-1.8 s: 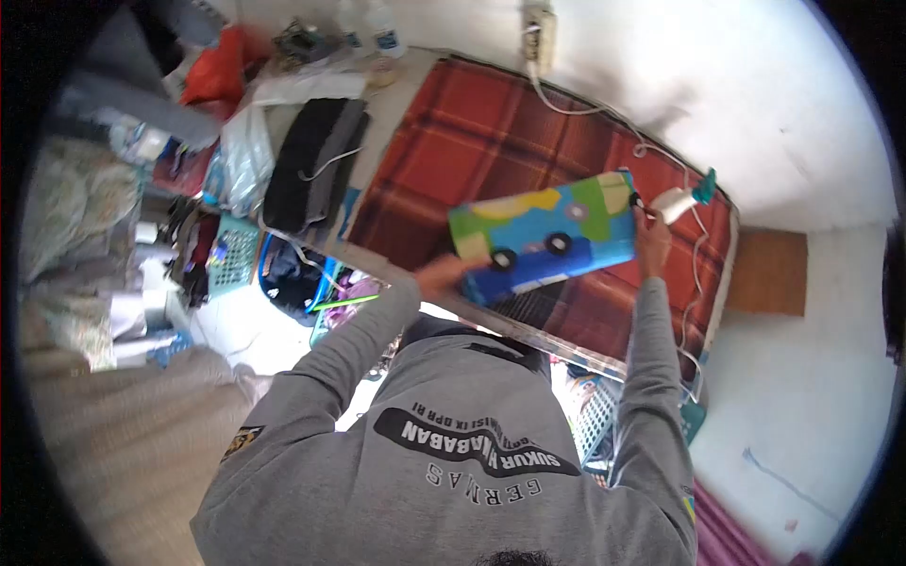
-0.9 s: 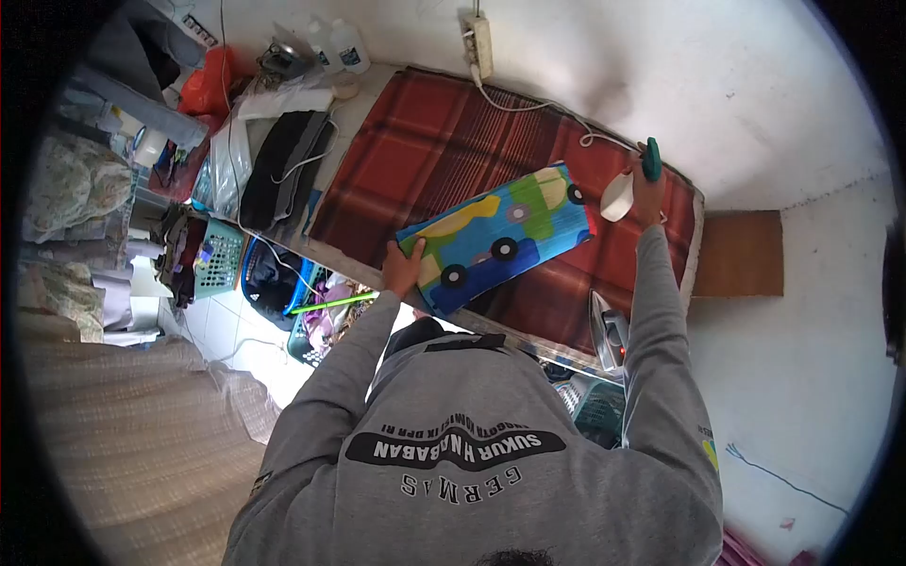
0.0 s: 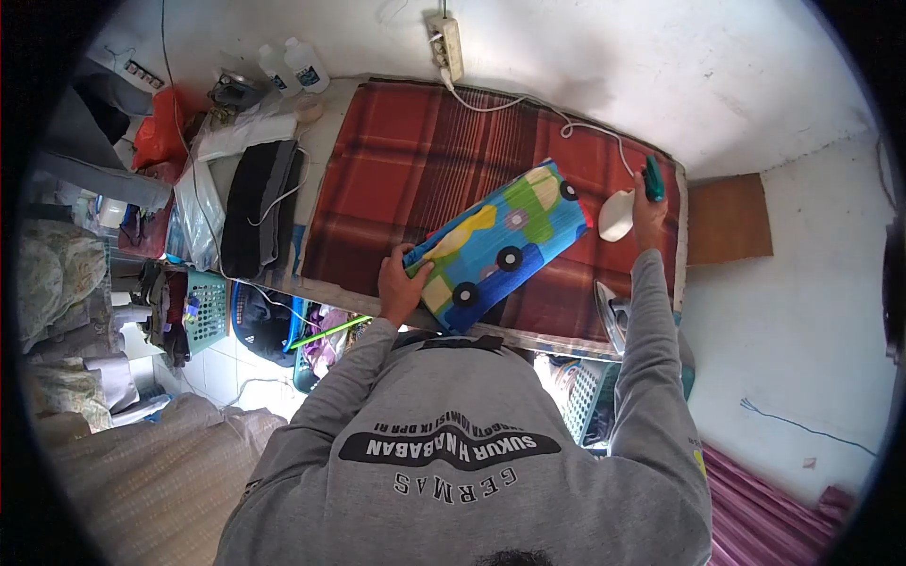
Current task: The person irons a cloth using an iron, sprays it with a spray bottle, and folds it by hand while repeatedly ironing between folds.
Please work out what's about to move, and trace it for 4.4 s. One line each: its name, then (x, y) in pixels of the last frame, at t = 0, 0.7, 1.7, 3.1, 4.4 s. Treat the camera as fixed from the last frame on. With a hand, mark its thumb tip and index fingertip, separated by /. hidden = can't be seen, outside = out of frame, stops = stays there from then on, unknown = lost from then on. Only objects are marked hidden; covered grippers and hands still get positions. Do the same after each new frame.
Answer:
blue car-print cloth: (495, 246) (506, 244) (533, 222) (502, 276) (480, 243)
clothes iron: (613, 317) (613, 317) (675, 153) (669, 158) (669, 158)
left hand: (431, 265)/(408, 252) (460, 303)/(462, 275) (453, 297)/(467, 269) (408, 269)/(398, 251) (220, 178)/(222, 161)
right hand: (643, 172)/(645, 168) (628, 199)/(649, 197) (670, 161)/(672, 163) (570, 337)/(603, 330) (756, 367)/(753, 356)

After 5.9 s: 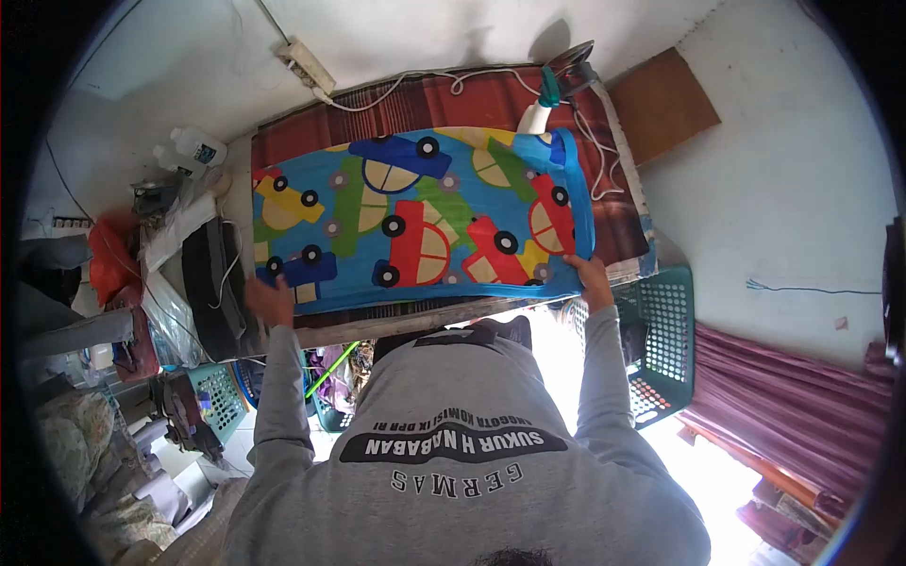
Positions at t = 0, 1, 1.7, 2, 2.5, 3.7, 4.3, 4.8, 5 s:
blue car-print cloth: (422, 219) (372, 222) (364, 218) (365, 221) (359, 219) (285, 242) (262, 243) (359, 228) (367, 228)
left hand: (277, 277)/(255, 273) (394, 217)/(389, 212) (398, 265)/(391, 271) (395, 276)/(386, 281) (401, 258)/(368, 245) (312, 300)/(321, 295) (273, 261)/(267, 250) (462, 293)/(455, 257) (407, 284)/(373, 279)
right hand: (566, 254)/(574, 252) (418, 239)/(409, 215) (394, 130)/(396, 126) (389, 134)/(384, 125) (411, 122)/(414, 100) (290, 226)/(288, 205) (354, 173)/(366, 165) (507, 215)/(499, 215) (490, 183)/(500, 173)

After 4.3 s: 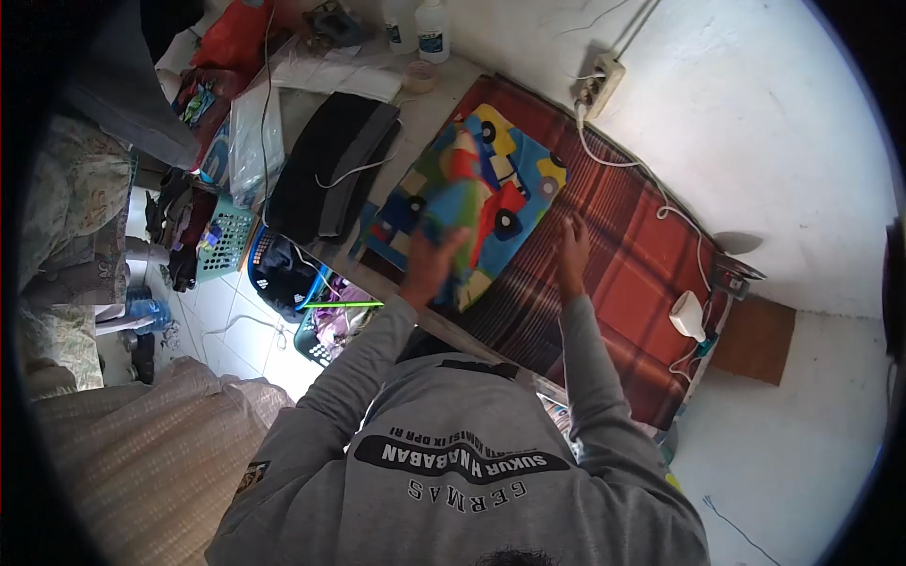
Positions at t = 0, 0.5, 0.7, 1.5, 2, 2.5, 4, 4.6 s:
blue car-print cloth: (464, 205) (536, 265) (538, 268) (527, 265) (525, 257) (489, 231) (489, 265) (487, 265)
left hand: (465, 235)/(458, 213) (562, 380)/(581, 352) (526, 336)/(506, 311) (505, 318)/(479, 311) (539, 329)/(528, 297) (504, 332)/(491, 304) (409, 303)/(418, 308) (446, 255)/(430, 224)
right hand: (567, 217)/(571, 212) (627, 346)/(617, 337) (638, 315)/(644, 310) (617, 207)/(617, 199) (630, 277)/(631, 278) (547, 215)/(580, 197) (580, 256)/(574, 262) (528, 218)/(544, 186)

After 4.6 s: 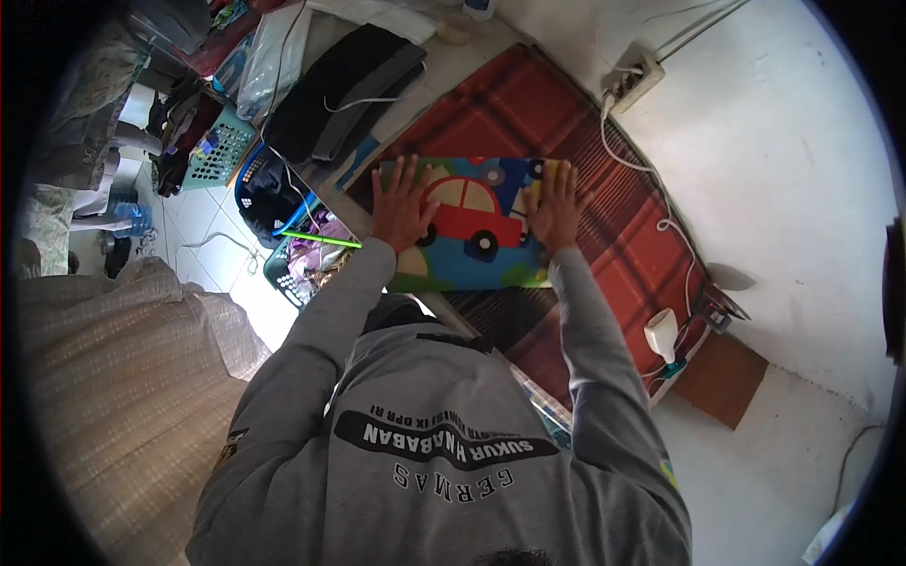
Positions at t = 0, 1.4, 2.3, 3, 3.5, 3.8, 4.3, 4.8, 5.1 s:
blue car-print cloth: (474, 224) (513, 245) (468, 212) (442, 210) (456, 202) (456, 196) (426, 186) (321, 76) (328, 89)
left hand: (435, 204)/(427, 168) (408, 269)/(416, 249) (480, 306)/(481, 280) (405, 255)/(423, 255) (436, 236)/(417, 201) (423, 236)/(403, 200) (405, 204)/(412, 200) (293, 94)/(289, 97) (284, 87)/(275, 89)
right hand: (528, 188)/(553, 161) (565, 321)/(572, 306) (423, 261)/(465, 207) (438, 193)/(443, 151) (429, 185)/(442, 142) (433, 245)/(448, 203) (457, 206)/(459, 198) (326, 96)/(352, 94) (313, 110)/(340, 112)

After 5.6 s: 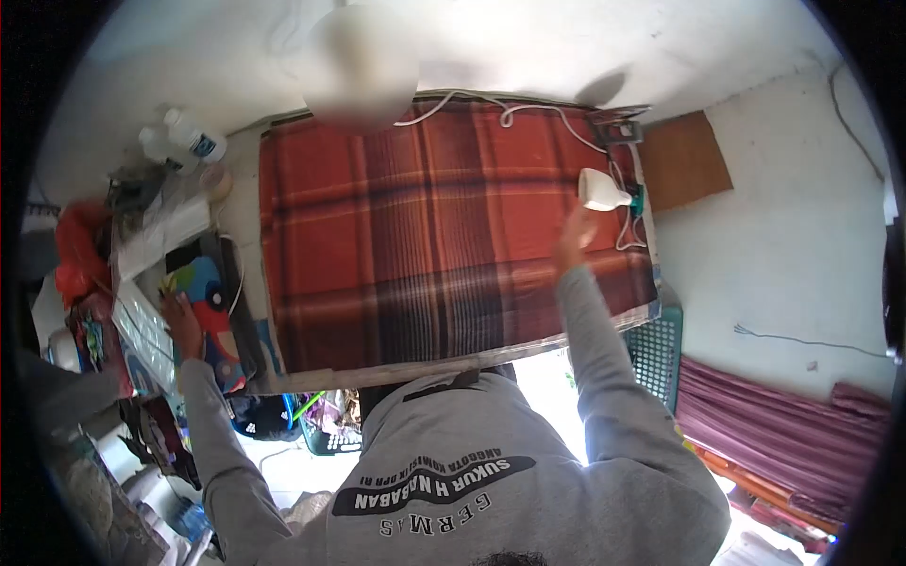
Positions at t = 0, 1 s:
blue car-print cloth: (207, 314) (204, 342)
white spray bottle with green trigger: (604, 192) (504, 120)
left hand: (182, 294)/(165, 293) (384, 323)/(347, 309)
right hand: (577, 200)/(570, 205) (488, 137)/(507, 113)

